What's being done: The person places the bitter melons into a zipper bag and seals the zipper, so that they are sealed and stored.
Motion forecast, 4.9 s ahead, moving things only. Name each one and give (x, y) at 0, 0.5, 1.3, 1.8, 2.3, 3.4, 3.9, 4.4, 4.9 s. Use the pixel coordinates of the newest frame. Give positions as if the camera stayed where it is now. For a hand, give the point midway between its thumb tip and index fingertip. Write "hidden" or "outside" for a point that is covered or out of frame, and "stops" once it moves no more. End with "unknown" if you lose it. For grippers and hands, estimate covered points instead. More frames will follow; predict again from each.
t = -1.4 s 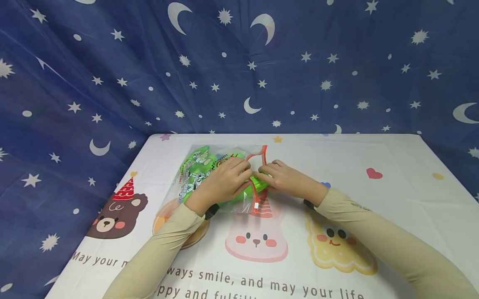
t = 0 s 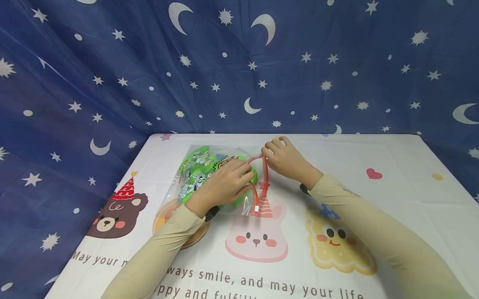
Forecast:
left hand: (251, 182) (255, 197) (257, 215) (256, 208) (255, 203) (245, 196) (248, 198) (252, 202) (251, 200)
right hand: (265, 155) (265, 148) (261, 159) (261, 173) (259, 172) (253, 200) (251, 198) (252, 200) (258, 192)

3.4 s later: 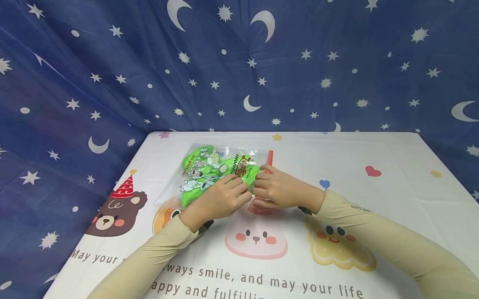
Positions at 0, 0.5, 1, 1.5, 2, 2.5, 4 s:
left hand: (245, 194) (248, 196) (251, 200) (251, 198) (251, 198) (255, 199) (266, 211)
right hand: (253, 198) (251, 196) (252, 198) (257, 190) (255, 192) (260, 181) (272, 135)

